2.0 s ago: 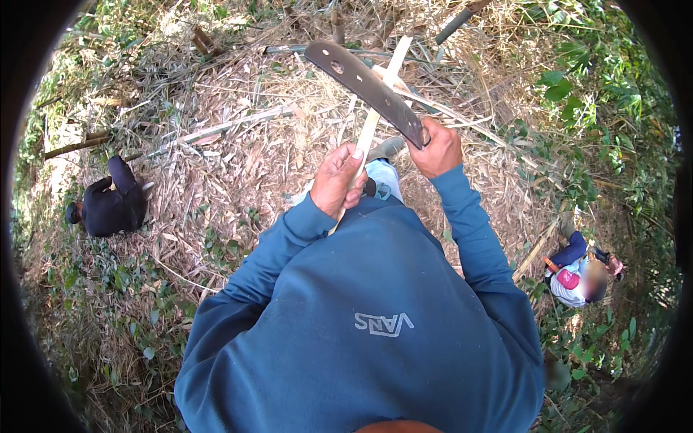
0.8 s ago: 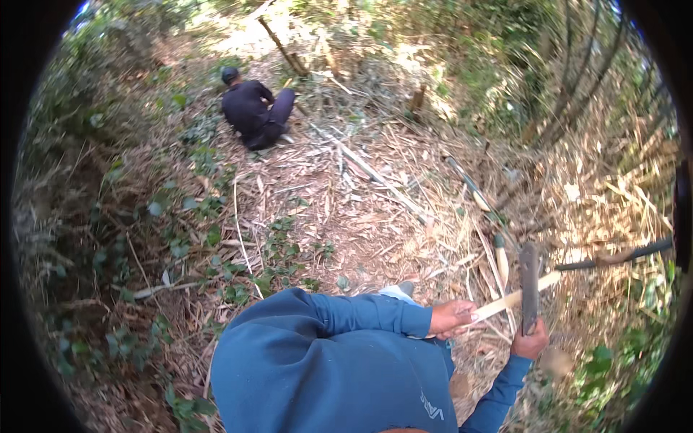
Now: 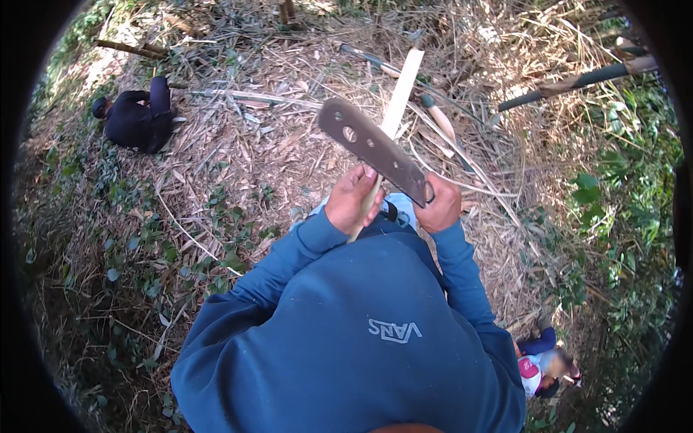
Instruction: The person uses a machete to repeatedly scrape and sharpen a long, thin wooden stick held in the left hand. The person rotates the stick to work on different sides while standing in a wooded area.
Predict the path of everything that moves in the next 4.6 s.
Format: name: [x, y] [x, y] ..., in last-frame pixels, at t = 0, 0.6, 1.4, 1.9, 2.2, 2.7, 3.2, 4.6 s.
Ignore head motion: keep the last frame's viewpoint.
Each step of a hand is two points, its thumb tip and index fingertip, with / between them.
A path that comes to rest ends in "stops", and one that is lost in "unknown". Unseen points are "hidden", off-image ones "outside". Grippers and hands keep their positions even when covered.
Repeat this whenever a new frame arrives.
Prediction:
machete with perforated blade: [384, 157] [386, 156] [393, 155] [508, 151] [452, 170] [402, 180] [445, 148] [422, 182]
long thin pale wooden stick: [390, 128] [407, 134] [407, 150] [452, 168] [436, 168] [436, 173] [439, 174] [441, 168]
left hand: [373, 172]/[382, 177] [386, 176]/[393, 186] [386, 174]/[388, 187] [416, 188]/[414, 203] [411, 180]/[414, 199] [408, 187]/[408, 212] [413, 193]/[406, 212] [419, 196]/[423, 197]
right hand: [415, 188]/[424, 188] [416, 184]/[434, 189] [431, 182]/[444, 180] [491, 187]/[494, 192] [459, 215]/[466, 217] [434, 209]/[449, 218] [454, 194]/[467, 204] [439, 209]/[447, 208]

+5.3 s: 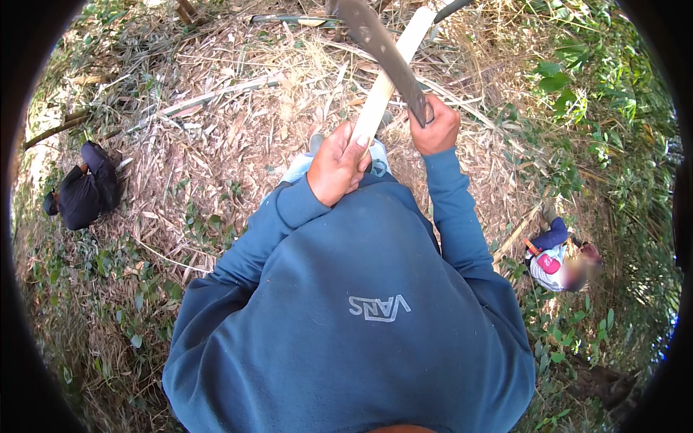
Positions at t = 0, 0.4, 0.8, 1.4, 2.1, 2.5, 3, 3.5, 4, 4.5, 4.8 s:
machete with perforated blade: [392, 60] [446, 56] [451, 83] [347, 129] [355, 114] [367, 82] [367, 87] [357, 100] [346, 111] [356, 96] [374, 77]
long thin pale wooden stick: [379, 97] [389, 102] [376, 96] [373, 103] [382, 104] [378, 112] [384, 104] [370, 102] [377, 105] [383, 111] [387, 114]
left hand: [367, 137]/[372, 140] [369, 143]/[373, 149] [359, 122]/[368, 143] [355, 129]/[364, 153] [361, 124]/[368, 152] [363, 126]/[370, 155] [363, 131]/[369, 156] [352, 121]/[362, 149] [355, 126]/[363, 150] [362, 132]/[367, 157] [366, 136]/[369, 161]
right hand: [409, 113]/[416, 105] [431, 93]/[438, 95] [437, 97]/[442, 103] [397, 143]/[415, 146] [405, 129]/[422, 129] [407, 119]/[428, 122] [416, 112]/[427, 107] [402, 133]/[415, 131] [393, 132]/[413, 133] [405, 123]/[419, 121] [419, 109]/[431, 109]

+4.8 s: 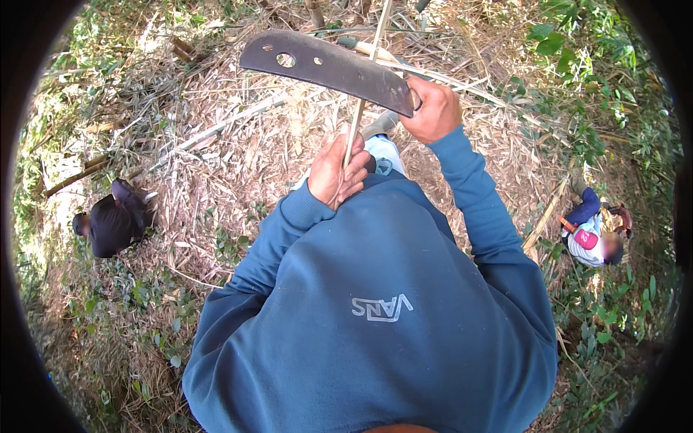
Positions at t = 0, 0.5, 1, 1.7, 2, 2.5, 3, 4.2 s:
machete with perforated blade: [344, 71] [443, 24] [339, 131] [366, 58] [376, 51] [426, 48] [336, 115] [354, 102]
long thin pale wooden stick: [361, 103] [375, 101] [361, 95] stops
left hand: [344, 129]/[353, 152] [354, 132]/[363, 154] [354, 130]/[367, 140] [350, 132]/[358, 140] stops
right hand: [395, 91]/[409, 89] [437, 51]/[444, 57] [389, 140]/[406, 139] [396, 110]/[408, 102] [407, 96]/[414, 94] [422, 87]/[430, 90] [382, 133]/[402, 133] [399, 129]/[409, 126]

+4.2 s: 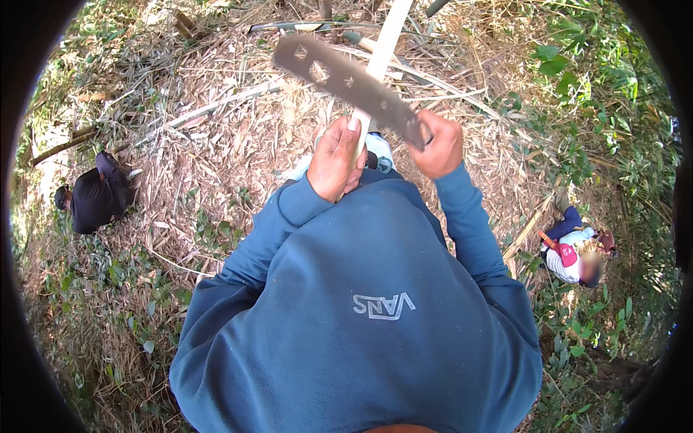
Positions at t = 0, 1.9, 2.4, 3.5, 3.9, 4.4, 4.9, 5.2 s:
machete with perforated blade: [365, 95] [464, 47] [388, 78] [441, 84] [443, 78] [459, 81] [479, 93] [485, 91]
long thin pale wooden stick: [371, 87] [396, 102] [382, 106] [342, 16] [350, 14] [343, 35] [328, 55] [326, 62]
left hand: [354, 123]/[363, 138] [372, 137]/[380, 154] [364, 128]/[372, 147] [344, 56]/[356, 38] [388, 70]/[380, 42] [360, 61]/[366, 41] [311, 57]/[321, 30] [304, 64]/[313, 36]
right hand: [406, 128]/[416, 126] [450, 69]/[453, 71] [407, 128]/[420, 131] [423, 131]/[417, 140] [416, 127]/[412, 124] [425, 131]/[424, 130] [443, 139]/[444, 137] [449, 133]/[451, 131]

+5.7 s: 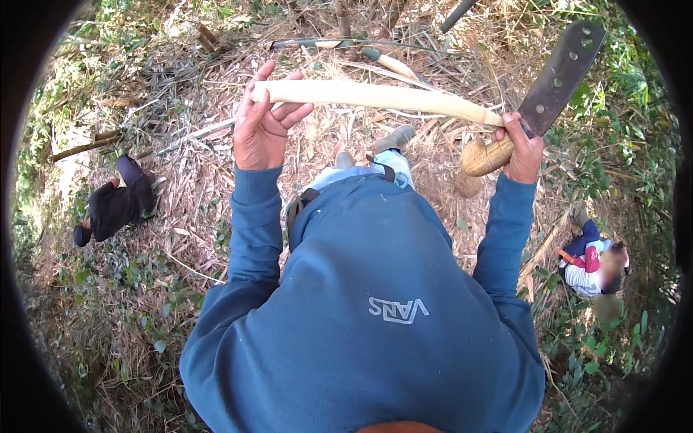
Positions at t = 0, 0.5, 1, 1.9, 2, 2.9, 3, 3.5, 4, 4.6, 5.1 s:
machete with perforated blade: [547, 97] [509, 68] [471, 75] [399, 78] [384, 94] [440, 84] [428, 98] [352, 152] [365, 116] [380, 90] [446, 57]
long thin pale wooden stick: [379, 96] [406, 133] [371, 103] [386, 101] [388, 99] [372, 106] [373, 105] [368, 113] [379, 108] [384, 114] [395, 104]
left hand: [266, 92]/[274, 66] [341, 173]/[354, 162] [358, 124]/[368, 131] [373, 128]/[378, 140] [372, 128]/[378, 140] [357, 124]/[370, 136] [355, 128]/[366, 138] [350, 139]/[368, 152] [363, 139]/[375, 148] [371, 145]/[375, 158] [373, 142]/[377, 156]
right hand: [507, 116]/[509, 116] [486, 83]/[487, 85] [454, 109]/[457, 119] [416, 124]/[430, 125] [416, 125]/[430, 126] [428, 134]/[424, 138] [420, 146]/[418, 150] [388, 166]/[400, 162] [396, 141]/[417, 141] [415, 118]/[433, 121] [440, 91]/[452, 96]

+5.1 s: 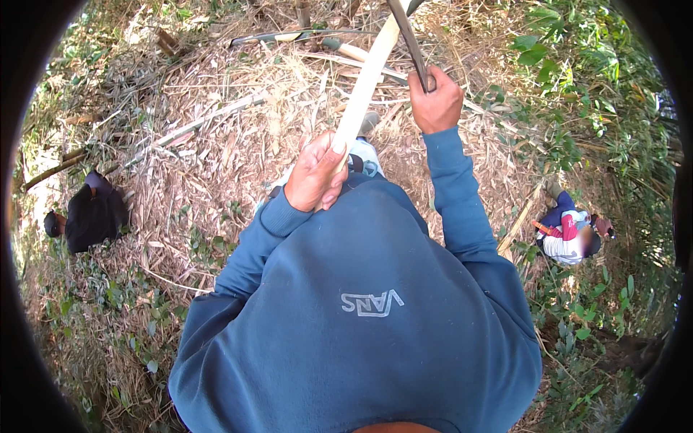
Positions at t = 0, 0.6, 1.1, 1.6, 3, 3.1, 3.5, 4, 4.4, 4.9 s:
machete with perforated blade: [413, 45] [310, 104] [336, 63] [309, 125] [349, 89] [329, 121] [355, 114] [437, 68] [411, 98] [351, 106]
long thin pale wooden stick: [361, 97] [341, 92] [343, 94] [341, 101] [354, 113] [355, 103] [369, 102] [372, 108] [363, 107] [350, 98]
left hand: [341, 139]/[345, 153] [322, 132]/[328, 155] [322, 136]/[329, 156] [319, 134]/[329, 154] [340, 136]/[345, 154] [343, 136]/[347, 153] [353, 141]/[354, 159] [356, 146]/[357, 158] [351, 141]/[356, 142] [342, 140]/[344, 141]
right hand: [407, 81]/[420, 85] [362, 116]/[384, 111] [381, 86]/[397, 86] [360, 132]/[378, 129] [389, 124]/[405, 125] [380, 136]/[399, 137] [395, 130]/[412, 129] [425, 94]/[433, 103] [403, 136]/[406, 141] [374, 136]/[386, 135]

